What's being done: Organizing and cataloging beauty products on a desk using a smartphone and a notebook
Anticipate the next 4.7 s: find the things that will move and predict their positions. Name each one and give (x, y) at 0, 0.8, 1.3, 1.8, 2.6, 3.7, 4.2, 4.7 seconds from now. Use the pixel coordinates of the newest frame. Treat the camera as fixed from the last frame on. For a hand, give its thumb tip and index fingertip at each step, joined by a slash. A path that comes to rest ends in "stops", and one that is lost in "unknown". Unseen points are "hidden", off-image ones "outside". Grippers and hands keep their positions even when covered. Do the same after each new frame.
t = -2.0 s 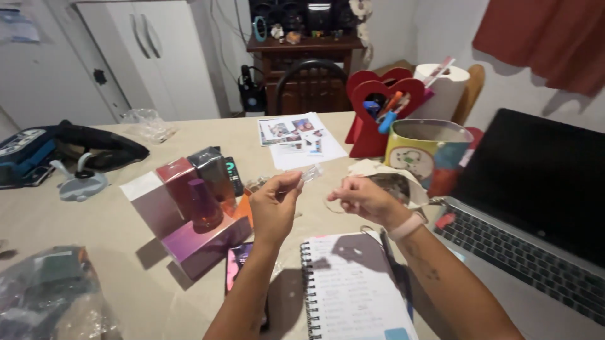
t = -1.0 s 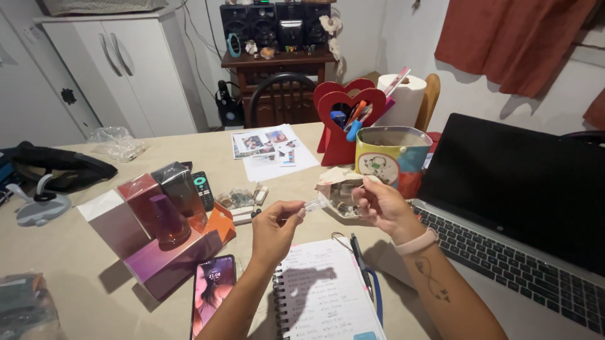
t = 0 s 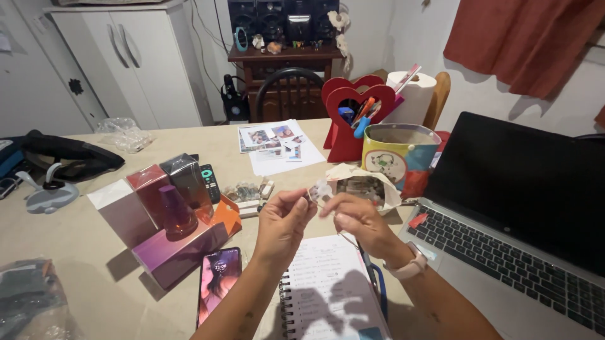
small bundle of clear sample vials: (320, 194) (344, 203) (329, 195) (335, 203) (349, 206) (342, 206) (367, 187) (373, 181)
left hand: (305, 200)/(305, 191) (334, 212)/(329, 202) (319, 203)/(316, 195) (320, 209)/(319, 197) (333, 211)/(331, 201) (339, 221)/(337, 211) (238, 172)/(229, 171) (215, 184)/(215, 185)
right hand: (336, 213)/(335, 232) (345, 194)/(356, 171) (340, 191)/(345, 192) (347, 192)/(333, 213) (349, 188)/(360, 165) (339, 216)/(338, 189) (357, 196)/(357, 182) (365, 186)/(366, 176)

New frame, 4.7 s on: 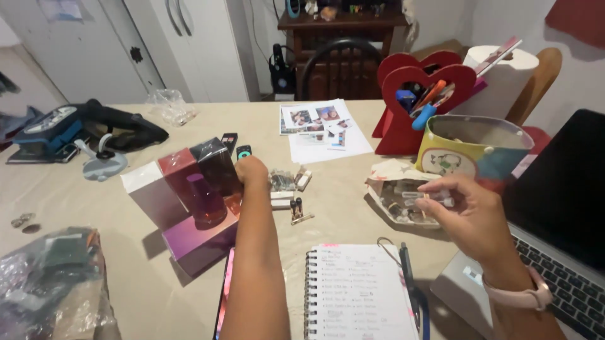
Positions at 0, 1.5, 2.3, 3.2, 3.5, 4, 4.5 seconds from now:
small bundle of clear sample vials: (430, 197) (468, 183) hidden hidden hidden hidden hidden
star-patterned fabric pouch: (402, 196) (426, 198) (426, 207) (422, 205) (422, 202) (417, 211) (413, 218)
left hand: (252, 166)/(253, 167) (389, 191)/(384, 177) (381, 210)/(393, 188) (400, 211)/(397, 196) (392, 215)/(396, 181) (321, 198)/(325, 182) (301, 177)/(297, 175)
right hand: (419, 203)/(422, 191) (458, 194)/(463, 169) (452, 202)/(441, 202) (429, 210)/(426, 197) (416, 206)/(416, 202) (417, 202)/(407, 188) (412, 209)/(406, 195)

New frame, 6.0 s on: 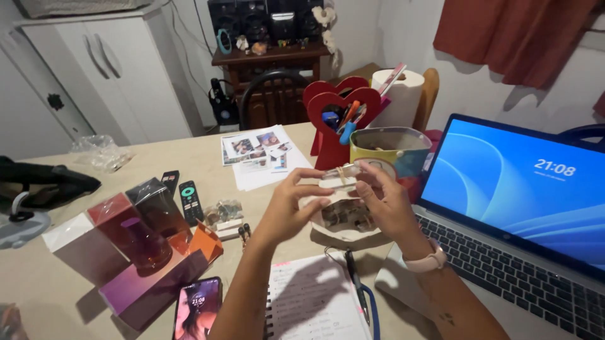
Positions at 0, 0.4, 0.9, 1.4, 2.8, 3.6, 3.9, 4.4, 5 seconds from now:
star-patterned fabric pouch: (345, 217) (345, 217) (345, 217) (345, 217) (345, 217) (348, 210) (347, 208) (334, 213) (328, 213)
banded bundle of white and clear vials: (338, 179) (355, 183) (359, 187) (362, 186) (363, 188) hidden hidden hidden hidden
left hand: (325, 201)/(331, 192) (339, 198)/(330, 184) (347, 206)/(336, 172) (351, 206)/(342, 176) (359, 208)/(351, 183) (318, 217)/(326, 203) (321, 216)/(329, 201) (259, 230)/(264, 215) (223, 205)/(229, 192)
right hand: (359, 181)/(361, 159) (375, 181)/(379, 159) (381, 192)/(395, 168) (383, 195)/(393, 176) (367, 202)/(389, 162) (352, 223)/(339, 206) (362, 213)/(351, 202) (352, 216)/(348, 206) (342, 215)/(340, 204)

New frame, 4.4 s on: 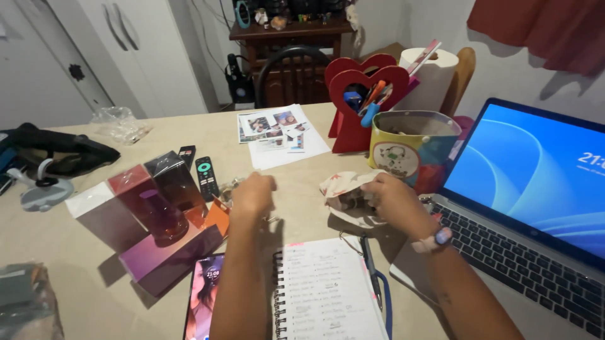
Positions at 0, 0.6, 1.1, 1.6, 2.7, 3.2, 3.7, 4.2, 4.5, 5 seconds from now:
star-patterned fabric pouch: (353, 197) (349, 197) (349, 198) (348, 197) (357, 197) (368, 208) (368, 208) (368, 208) (368, 201) (368, 195)
banded bundle of clear vials: hidden hidden hidden hidden hidden (358, 182) (372, 182) (383, 176) (374, 195) hidden
left hand: (273, 209)/(278, 195) (238, 183)/(244, 170) (272, 172)/(258, 188) (265, 176)/(255, 185) (278, 176)/(266, 187) (342, 197)/(347, 186) (360, 194)/(364, 172) (359, 208)/(354, 211) (338, 203)/(346, 186) (337, 200)/(345, 174)
right hand: (368, 201)/(365, 191) (359, 200)/(358, 189) (360, 198)/(358, 186) (358, 196)/(356, 185) (370, 181)/(368, 171) (357, 191)/(357, 163) (379, 183)/(380, 161) (379, 191)/(392, 164) (372, 209)/(362, 188) (389, 184)/(374, 165)

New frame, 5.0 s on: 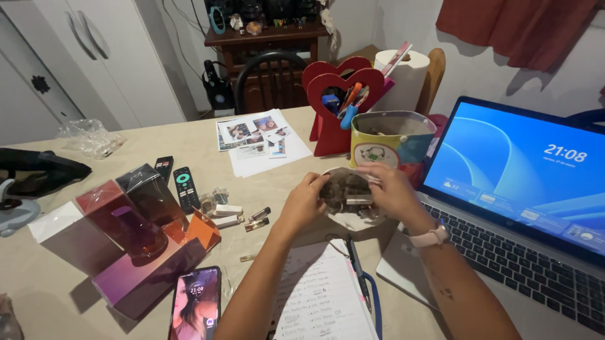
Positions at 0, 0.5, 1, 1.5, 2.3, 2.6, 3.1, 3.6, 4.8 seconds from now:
bundle of white-capped vials: (220, 196) (220, 196) (248, 191) (270, 187) (299, 184) (341, 188) (357, 184) (360, 184) (361, 211)
left hand: (322, 203)/(328, 177) (276, 185)/(272, 181) (248, 193)/(217, 191) (273, 199)/(265, 189) (307, 192)/(300, 181) (336, 190)/(333, 179) (330, 169)/(333, 167) (350, 199)/(348, 172) (315, 204)/(323, 185)
right hand: (371, 184)/(355, 166) (360, 186)/(355, 171) (357, 194)/(353, 176) (356, 196)/(353, 178) (351, 194)/(345, 177) (345, 199)/(342, 171) (346, 200)/(345, 166) (344, 205)/(360, 154) (366, 222)/(358, 200)

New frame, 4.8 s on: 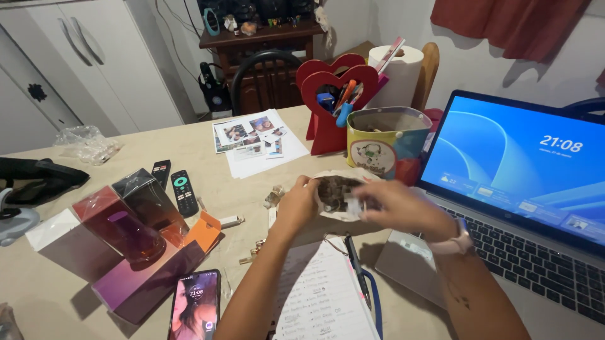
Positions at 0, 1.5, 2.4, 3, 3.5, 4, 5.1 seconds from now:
bundle of amber-tinted vials: (274, 196) (274, 196) (276, 187) (345, 176) (345, 182) hidden hidden
left hand: (313, 201)/(320, 182) (239, 201)/(241, 187) (282, 192)/(272, 187) (346, 201)/(342, 187) (317, 209)/(318, 179) (300, 201)/(309, 185) (293, 180)/(296, 175)
right hand: (363, 217)/(355, 195) (382, 157)/(382, 139) (367, 166)/(367, 151) (342, 189)/(353, 158) (354, 194)/(342, 173) (328, 213)/(317, 192) (356, 182)/(358, 181)

